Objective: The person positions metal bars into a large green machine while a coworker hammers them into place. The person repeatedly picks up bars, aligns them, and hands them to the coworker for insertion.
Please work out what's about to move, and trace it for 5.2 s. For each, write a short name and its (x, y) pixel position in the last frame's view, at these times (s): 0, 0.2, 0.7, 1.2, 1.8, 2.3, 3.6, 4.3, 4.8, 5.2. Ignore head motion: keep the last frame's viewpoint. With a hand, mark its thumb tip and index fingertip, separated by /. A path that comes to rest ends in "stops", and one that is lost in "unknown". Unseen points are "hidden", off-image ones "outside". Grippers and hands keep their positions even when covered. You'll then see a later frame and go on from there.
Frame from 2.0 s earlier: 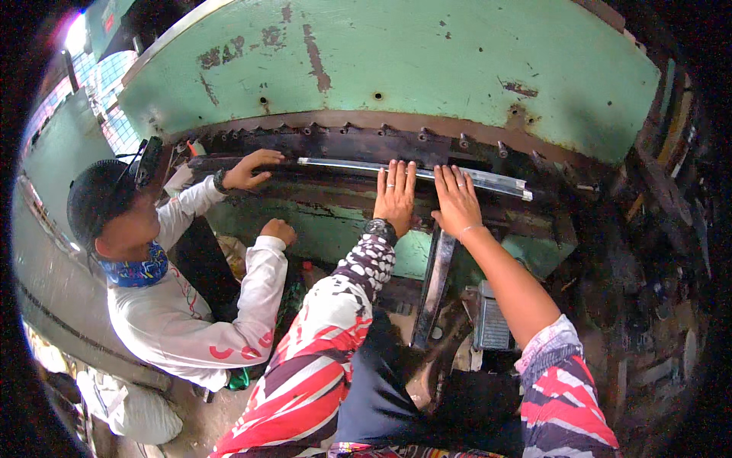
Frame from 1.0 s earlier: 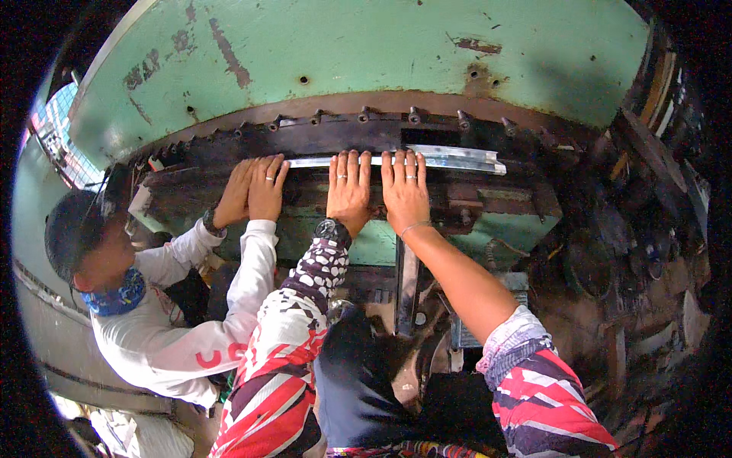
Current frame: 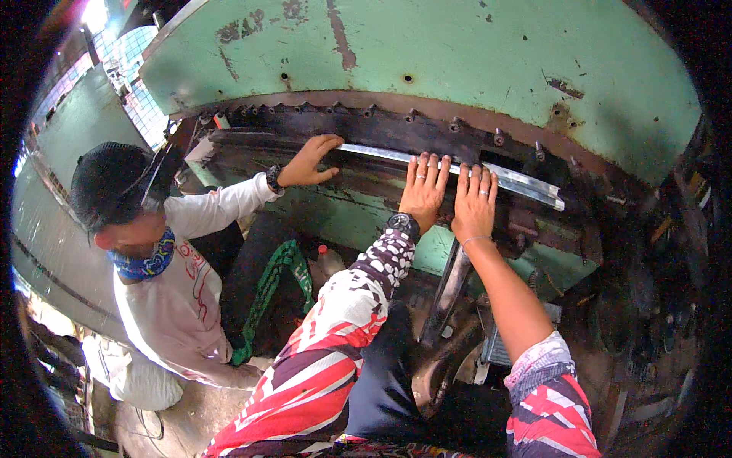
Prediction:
long shiny bent metal channel: (454, 168) (454, 167) (449, 163) (449, 163) (448, 165) (449, 164) (461, 171) (468, 174) (460, 168) (458, 168)
left hand: (438, 192)/(444, 156) (439, 190)/(443, 156) (434, 188)/(437, 155) (432, 187)/(435, 155) (431, 187)/(434, 157) (431, 191)/(434, 157) (460, 244)/(459, 217) (469, 252)/(472, 230) (468, 250)/(473, 228) (465, 246)/(469, 224)
right hand: (464, 203)/(466, 165) (464, 198)/(466, 164) (459, 195)/(462, 161) (456, 192)/(460, 161) (456, 193)/(459, 162) (455, 193)/(459, 163) (459, 213)/(490, 171) (465, 219)/(500, 177) (468, 217)/(499, 175) (484, 217)/(503, 175)

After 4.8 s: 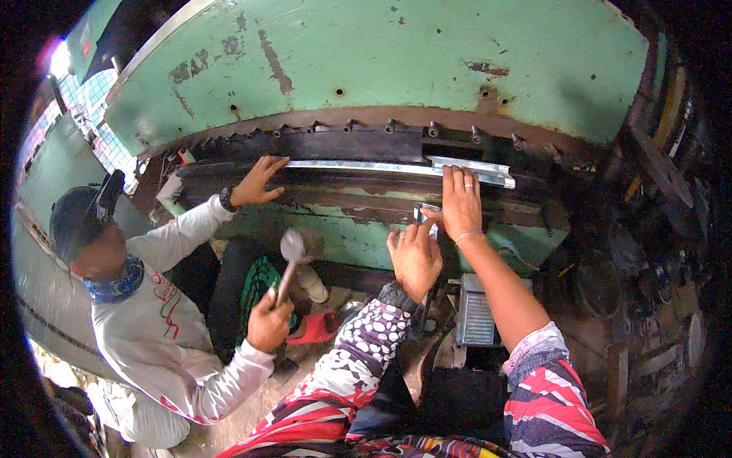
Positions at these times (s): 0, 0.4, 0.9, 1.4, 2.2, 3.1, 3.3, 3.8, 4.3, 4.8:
long shiny bent metal channel: (400, 168) (396, 169) (441, 196) (441, 196) (428, 240) (420, 241) (427, 237) (438, 254) (437, 276) (441, 275)
left hand: (429, 239)/(430, 219) (427, 237)/(427, 216) (419, 234)/(418, 222) (432, 210)/(425, 203) (416, 192)/(410, 199) (419, 197)/(415, 202) (423, 186)/(417, 193) (436, 175)/(431, 182) (443, 189)/(441, 192) (425, 194)/(420, 191)
right hand: (426, 209)/(448, 166) (441, 207)/(451, 165) (491, 333)/(493, 318) (478, 375)/(486, 355) (456, 387)/(465, 369) (460, 389)/(468, 371) (461, 387)/(469, 369) (458, 392)/(467, 374) (471, 371)/(482, 347) (408, 265)/(403, 194)

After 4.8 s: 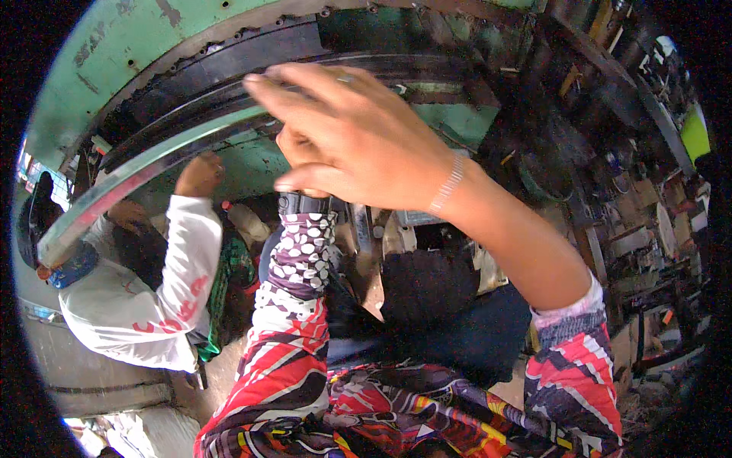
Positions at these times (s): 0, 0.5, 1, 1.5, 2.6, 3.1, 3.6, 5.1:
long shiny bent metal channel: (238, 118) (236, 41) hidden (310, 27) (375, 252) (375, 267) (374, 258) (130, 175)
left hand: (328, 109)/(322, 107) (333, 77)/(323, 68) (351, 66)/(304, 19) (369, 160)/(346, 143) (367, 269)/(366, 244) (358, 279)/(362, 262) (360, 275)/(360, 258) (197, 161)/(203, 157)
right hand: (291, 174)/(260, 84) (260, 5)/(270, 4) (356, 112)/(358, 113) (405, 171)/(398, 135) (390, 263)/(394, 245) (398, 282)/(394, 265) (397, 277)/(395, 259) (358, 211)/(354, 187)

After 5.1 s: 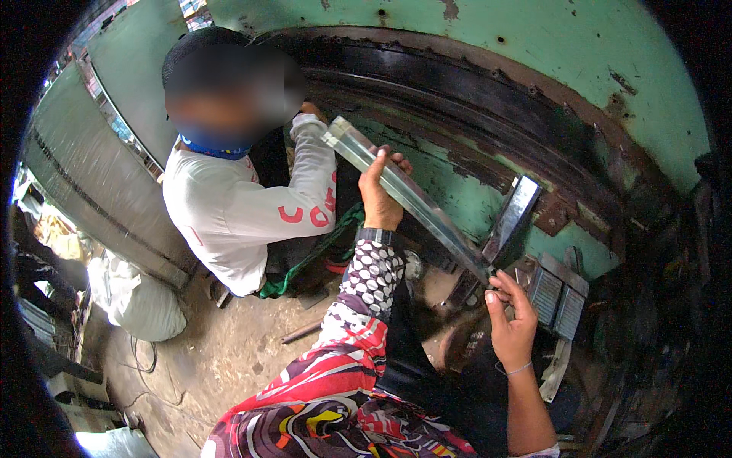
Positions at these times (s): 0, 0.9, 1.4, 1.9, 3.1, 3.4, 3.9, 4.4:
long shiny bent metal channel: (409, 197) (417, 206) (427, 210) (423, 206) (459, 242) (410, 213) (390, 206) (377, 221)
short folded sheet metal piece: hidden hidden hidden hidden hidden hidden (531, 306) (509, 309)
left hand: (382, 152)/(387, 150) (370, 155)/(378, 149) (400, 160)/(403, 151) (445, 205)/(435, 191) (457, 254)/(450, 219) (431, 225)/(415, 208) (404, 213)/(405, 211) (395, 223)/(388, 209)
right hand: (491, 295)/(500, 272) (562, 319)/(568, 307) (593, 334)/(598, 325) (567, 309)/(580, 299) (570, 254)/(582, 245) (602, 313)/(617, 306) (558, 338)/(567, 338) (510, 318)/(517, 308)

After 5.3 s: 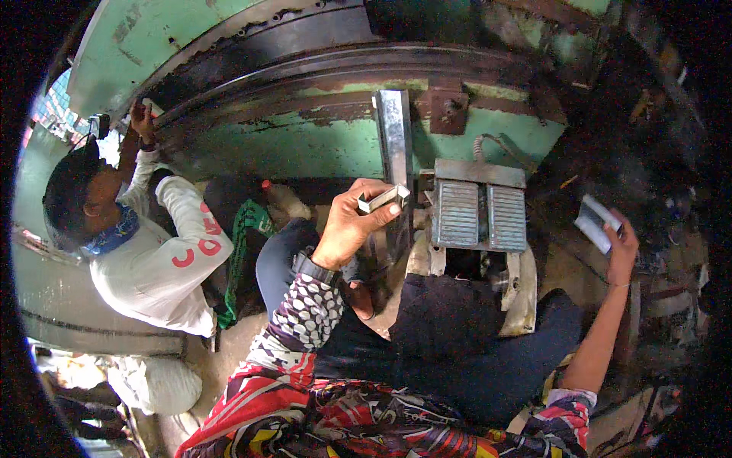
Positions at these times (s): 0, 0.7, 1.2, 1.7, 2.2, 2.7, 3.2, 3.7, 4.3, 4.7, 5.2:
short folded sheet metal piece: (597, 223) (387, 153) (367, 162) (385, 156) (382, 159) (384, 160) (384, 161) (377, 155) (379, 161) stops
left hand: (401, 207)/(400, 192) (395, 193)/(390, 177) (380, 190)/(369, 176) (369, 190)/(357, 176) (363, 194)/(352, 177) stops
right hand: (607, 231)/(614, 218) (380, 140)/(346, 103) (351, 159)/(315, 120) (404, 201)/(397, 185) (394, 191)/(392, 188) (396, 190)/(395, 185) (396, 194)/(396, 184) (393, 194)/(394, 184) (390, 196)/(390, 185) (392, 192)/(396, 190) (397, 194)/(401, 191)

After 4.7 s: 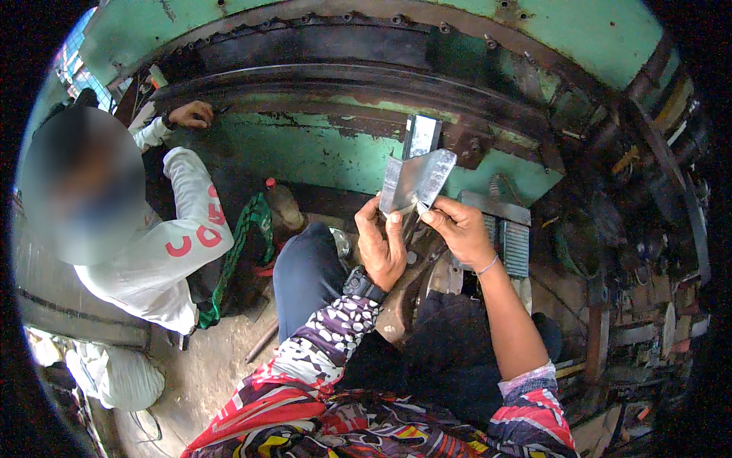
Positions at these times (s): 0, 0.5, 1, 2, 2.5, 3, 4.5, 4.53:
long shiny bent metal channel: (407, 220) (410, 219) (409, 218) (396, 208) (404, 206) (390, 195) (343, 201) (347, 201)
short folded sheet metal piece: (415, 181) (419, 181) (420, 179) (404, 163) (444, 139) (411, 248) (567, 336) (568, 342)
left hand: (394, 216)/(380, 196) (397, 214)/(381, 194) (394, 211)/(381, 193) (383, 202)/(370, 187) (410, 207)/(391, 180) (393, 201)/(392, 191) (332, 173)/(330, 159) (336, 172)/(334, 160)
right hand: (423, 213)/(420, 211) (426, 215)/(424, 212) (428, 223)/(429, 207) (409, 226)/(425, 206) (453, 143)/(447, 138) (394, 221)/(391, 186) (573, 340)/(578, 336) (574, 344)/(579, 341)

